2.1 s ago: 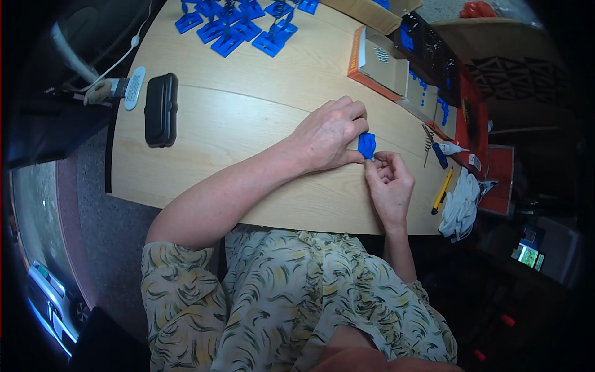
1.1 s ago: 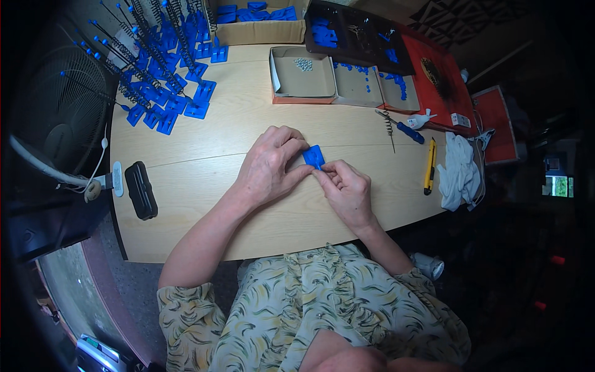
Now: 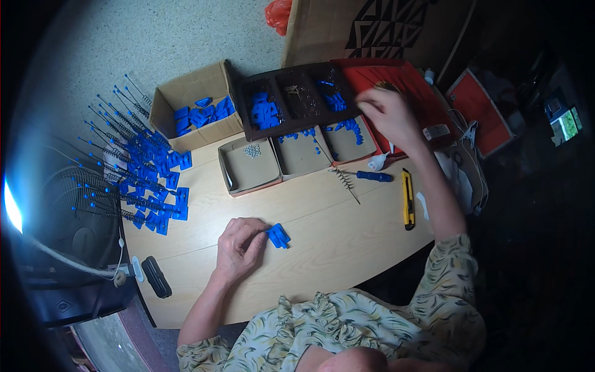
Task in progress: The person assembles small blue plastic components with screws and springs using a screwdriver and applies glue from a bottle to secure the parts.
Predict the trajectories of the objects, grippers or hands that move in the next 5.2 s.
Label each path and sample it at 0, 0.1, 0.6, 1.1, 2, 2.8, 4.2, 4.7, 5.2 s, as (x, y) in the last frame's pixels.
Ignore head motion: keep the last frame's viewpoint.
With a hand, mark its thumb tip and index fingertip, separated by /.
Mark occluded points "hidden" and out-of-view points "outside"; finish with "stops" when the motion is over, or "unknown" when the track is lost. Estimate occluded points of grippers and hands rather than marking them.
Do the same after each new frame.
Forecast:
thin metal screw: hidden hidden hidden hidden (306, 201) (292, 218) (287, 225) (288, 232) (289, 241)
left hand: (265, 235)/(265, 227) (264, 234)/(264, 227) (264, 235)/(265, 228) (258, 234)/(264, 228) (249, 150)/(250, 147) (244, 162)/(242, 158) (274, 250)/(266, 227) (273, 249)/(270, 222) (270, 246)/(266, 220)
right hand: (363, 104)/(360, 99) (333, 93)/(327, 88) (297, 87)/(294, 88) (297, 83)/(299, 80) (309, 203)/(305, 202) (297, 218)/(293, 215) (295, 224)/(296, 221) (304, 250)/(298, 239) (392, 284)/(390, 283)

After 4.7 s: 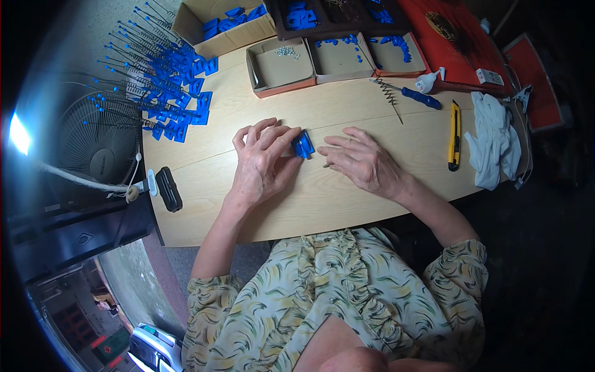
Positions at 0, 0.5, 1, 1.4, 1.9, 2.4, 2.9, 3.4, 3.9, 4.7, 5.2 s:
blue plastic base with stem: (302, 144) (300, 145) (297, 163) (305, 164) (307, 156) (305, 150) (310, 138) (315, 137) (310, 140) (310, 143) (312, 148)
thin metal screw: (316, 141) (315, 148) (313, 157) (316, 161) (331, 153) (327, 156) hidden hidden hidden hidden hidden
left hand: (297, 162)/(297, 129) (295, 158)/(293, 126) (290, 179)/(281, 132) (295, 177)/(291, 135) (301, 172)/(299, 126) (299, 167)/(296, 124) (302, 159)/(299, 151) (314, 158)/(318, 158) (310, 159)/(314, 157) (310, 163)/(312, 163) (314, 170)/(314, 168)
right hand: (333, 166)/(328, 153) (425, 229)/(423, 226) (326, 161)/(324, 157) (327, 161)/(324, 159) (336, 154)/(330, 150) (334, 150)/(331, 147) (334, 146)/(336, 140) (338, 146)/(339, 138) (334, 147)/(334, 140) (335, 149)/(335, 143) (335, 153)/(333, 149)

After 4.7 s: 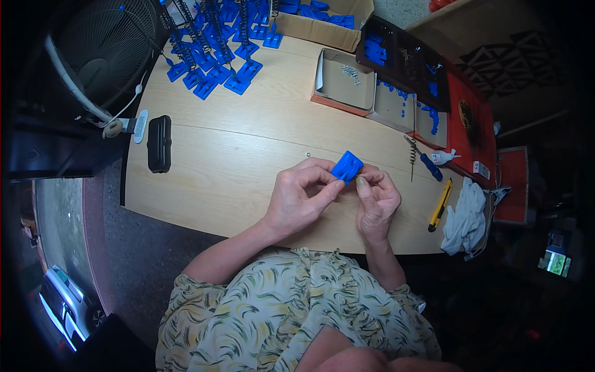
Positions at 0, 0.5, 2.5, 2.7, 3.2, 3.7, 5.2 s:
blue plastic base with stem: (347, 167) (347, 173) (354, 185) (353, 186) (350, 179) (351, 179) (341, 174)
small silver nut: (308, 154) (308, 154) hidden hidden (336, 164) hidden hidden
left hand: (338, 185)/(337, 185) (339, 192)/(338, 190) (303, 156)/(304, 150) (302, 155)/(302, 150) (328, 166)/(328, 164) (334, 178)/(337, 170) (326, 181)/(330, 170)
right hand: (360, 181)/(361, 175) (361, 185)/(357, 180) (369, 193)/(357, 177) (366, 196)/(356, 179) (360, 191)/(356, 174) (357, 193)/(356, 175) (349, 187)/(345, 171)

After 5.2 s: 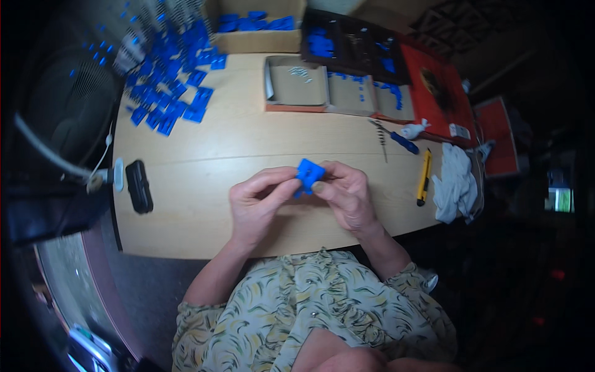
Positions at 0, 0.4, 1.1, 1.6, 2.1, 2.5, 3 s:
blue plastic base with stem: (309, 175) (300, 155) (285, 143) stops
blue-handled screwdriver: (399, 139) (399, 139) (398, 147) (361, 173) (335, 175) (336, 172) (340, 161)
left hand: (295, 184)/(297, 173) (287, 154)/(291, 148) (268, 140)/(276, 136) (267, 137)/(272, 132) (269, 140)/(275, 134) stops
right hand: (320, 185)/(312, 171) (306, 165)/(302, 158) (403, 157)/(408, 145) (364, 184)/(369, 165) (336, 185)/(341, 168) (340, 184)/(343, 165) (352, 175)/(358, 160)

